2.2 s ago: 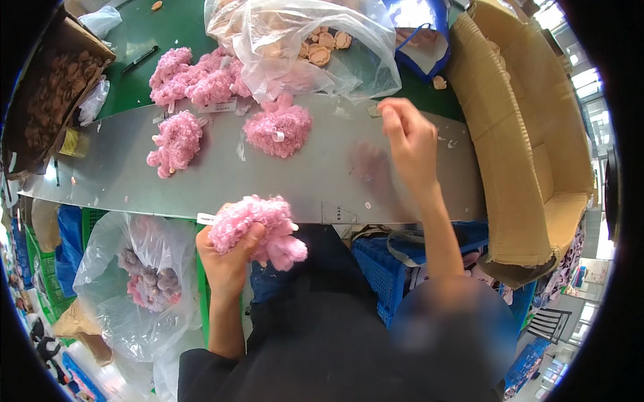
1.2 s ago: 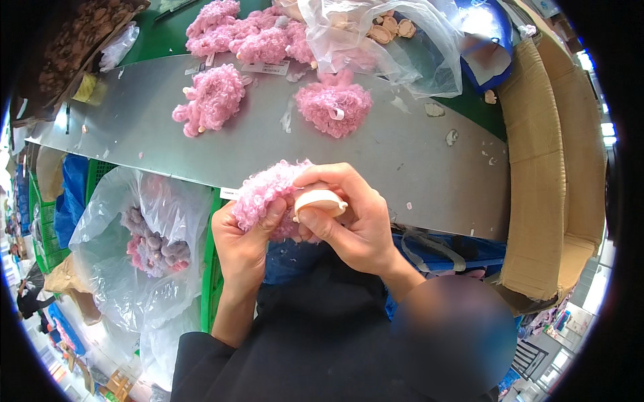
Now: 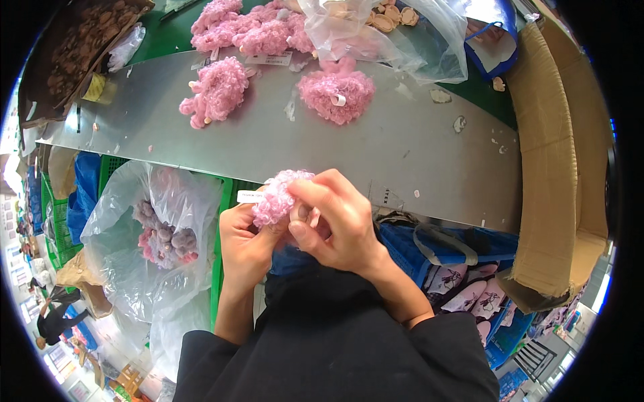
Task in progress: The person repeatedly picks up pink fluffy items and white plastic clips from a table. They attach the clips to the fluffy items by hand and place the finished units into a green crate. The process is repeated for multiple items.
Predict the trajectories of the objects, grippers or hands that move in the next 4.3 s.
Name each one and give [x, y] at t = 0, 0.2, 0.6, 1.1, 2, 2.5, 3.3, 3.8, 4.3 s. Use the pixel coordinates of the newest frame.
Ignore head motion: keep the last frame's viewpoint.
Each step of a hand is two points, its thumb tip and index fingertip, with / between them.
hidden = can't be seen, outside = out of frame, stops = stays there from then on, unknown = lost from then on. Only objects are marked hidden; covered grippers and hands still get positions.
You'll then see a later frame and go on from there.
pink fluffy plush doll: [282, 199] [291, 218] [322, 238] [365, 235] [360, 248] [334, 212] [352, 211] [342, 215] [346, 239]
peach plastic doll face: [305, 214] [321, 216] [350, 204] [394, 211] [383, 215] [359, 222] hidden hidden hidden
left hand: [288, 211]/[292, 207] [291, 213]/[296, 212] [308, 250]/[325, 222] [343, 236]/[365, 217] [345, 269]/[358, 249] [337, 202]/[341, 185] [348, 215]/[345, 207] [353, 209]/[339, 199] [337, 236]/[333, 225]
right hand: [293, 219]/[293, 188] [308, 227]/[313, 195] [334, 222]/[334, 189] [384, 230]/[380, 192] [366, 236]/[372, 195] [351, 229]/[361, 197] [350, 216]/[375, 185] [355, 208]/[365, 177] [374, 261]/[349, 233]

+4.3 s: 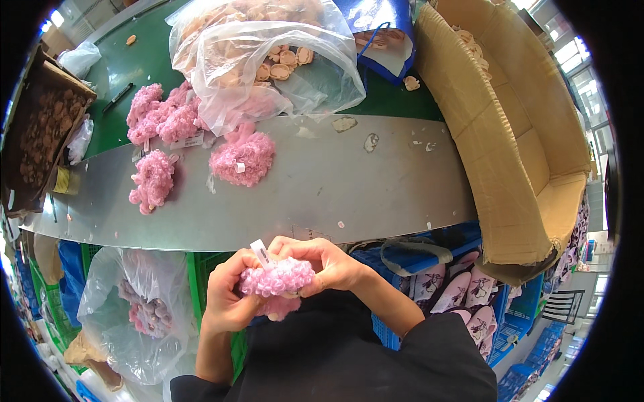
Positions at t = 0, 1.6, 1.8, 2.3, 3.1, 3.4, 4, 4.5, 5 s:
pink fluffy plush doll: [277, 283] [280, 286] [276, 310] [284, 291] [253, 283] [258, 273] [264, 271] [225, 264] [226, 242]
left hand: [271, 283]/[262, 274] [267, 285]/[268, 272] [263, 320]/[265, 297] [289, 296]/[263, 292] [260, 266]/[238, 278] [270, 267]/[236, 251] [254, 275]/[245, 257] [201, 244]/[209, 245] [208, 241]/[207, 228]
right hand: [304, 298]/[278, 278] [277, 306]/[277, 283] [284, 310]/[289, 305] [288, 292]/[294, 291] [269, 283]/[273, 248] [265, 286]/[260, 252] [268, 277]/[269, 258] [388, 91]/[384, 78] [365, 46]/[367, 45]

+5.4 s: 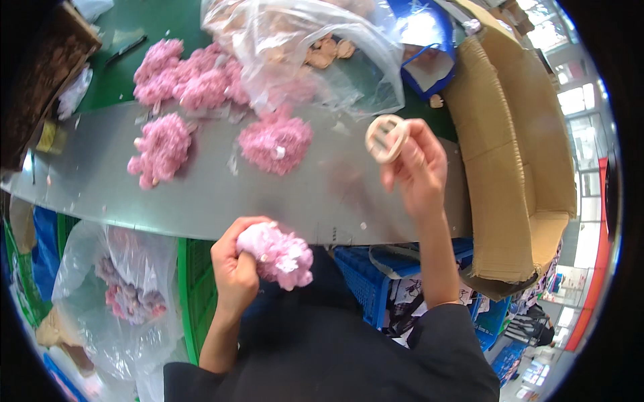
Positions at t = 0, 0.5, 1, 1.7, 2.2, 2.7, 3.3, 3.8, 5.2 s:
pink fluffy plush doll: [276, 253] [268, 279] [261, 268] [261, 269] [268, 274] [270, 277] [267, 280] [277, 279] [250, 264]
round slotted cream plastic clip: [385, 138] [276, 271] [269, 284] [271, 272] [266, 276] [272, 277] [250, 276] [259, 273] [274, 277]
left hand: [250, 243]/[269, 226] [246, 258]/[257, 263] [241, 257]/[250, 265] [245, 252]/[255, 263] [251, 250]/[256, 265] [250, 255]/[262, 259] [210, 255]/[237, 268] [227, 248]/[255, 258] [251, 282]/[251, 259]
right hand: [411, 138]/[395, 133] [279, 280]/[274, 252] [266, 293]/[268, 268] [275, 272]/[275, 242] [268, 275]/[273, 243] [260, 291]/[273, 258] [253, 293]/[263, 268] [262, 286]/[271, 268] [295, 274]/[260, 245]

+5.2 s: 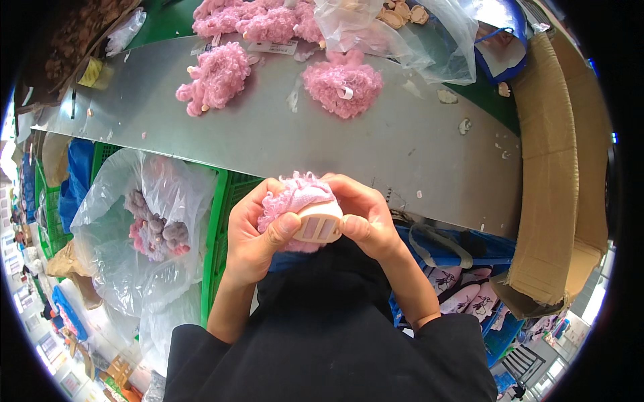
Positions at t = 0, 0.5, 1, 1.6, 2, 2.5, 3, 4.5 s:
pink fluffy plush doll: [294, 204] [301, 204] [319, 220] [304, 242] [287, 214] [264, 195] [290, 188] [304, 184]
round slotted cream plastic clip: [318, 224] [317, 228] [321, 244] [325, 253] [300, 235] [272, 215] hidden hidden
left hand: [292, 223]/[296, 200] [300, 210]/[298, 202] [301, 237]/[306, 211] [300, 262]/[303, 240] [287, 222]/[284, 209] [262, 203]/[255, 187] [284, 192]/[271, 183] [297, 204]/[284, 158]
right hand: [343, 223]/[309, 187] [332, 242]/[293, 195] [320, 273]/[328, 228] [327, 260]/[317, 228] [298, 244]/[294, 200] [270, 231]/[272, 185] [284, 212]/[304, 187] [324, 182]/[333, 162]

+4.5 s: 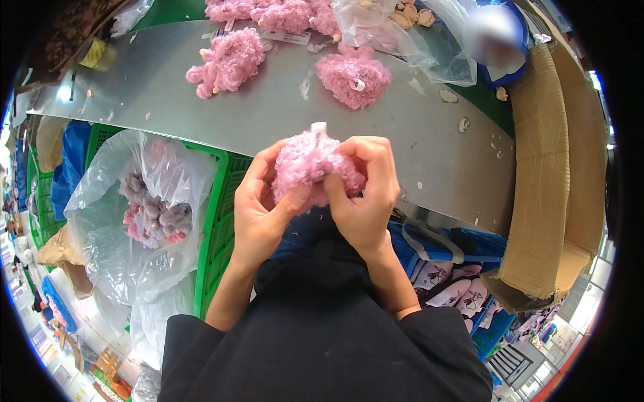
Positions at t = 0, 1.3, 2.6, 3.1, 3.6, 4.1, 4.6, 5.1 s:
pink fluffy plush doll: [314, 169] [289, 187] [282, 170] [268, 174] [273, 162] [279, 164] [276, 170] [282, 164]
left hand: [308, 187]/[294, 143] [283, 164]/[271, 150] [266, 175]/[256, 149] [238, 163]/[260, 163] [272, 170]/[280, 157] [249, 158]/[259, 138] [253, 147]/[271, 143] [268, 155]/[291, 155]
right hand: [332, 168]/[344, 148] [307, 197]/[304, 187] [303, 167]/[305, 157] [294, 174]/[297, 164] [296, 163]/[302, 150] [291, 165]/[300, 159] [292, 160]/[298, 157] [298, 151]/[305, 147]

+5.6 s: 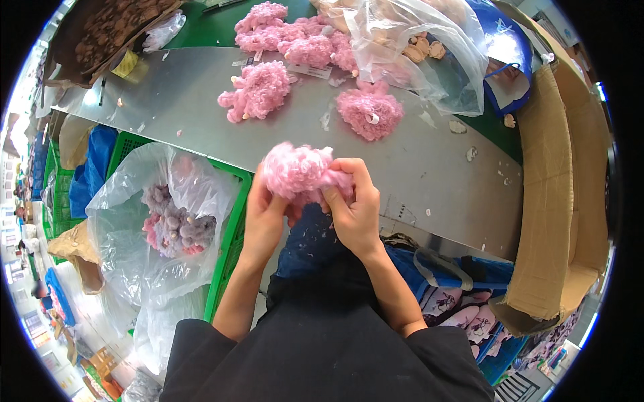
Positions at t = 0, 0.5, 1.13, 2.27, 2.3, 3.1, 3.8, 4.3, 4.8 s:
pink fluffy plush doll: [304, 175] [301, 186] [292, 195] [153, 241] [154, 242] [168, 240] stops
left hand: [290, 188]/[290, 169] [292, 180]/[290, 159] [267, 178]/[272, 163] [138, 242]/[132, 231] [144, 239]/[138, 226] [404, 100]/[412, 48] [408, 54]/[412, 44] [424, 65]/[425, 59] [423, 63]/[415, 47]
right hand: [325, 184]/[331, 170] [332, 195]/[323, 185] [322, 198]/[326, 182] [373, 178]/[363, 172] [375, 178]/[365, 173] [426, 188]/[434, 172] [428, 186]/[429, 180] stops

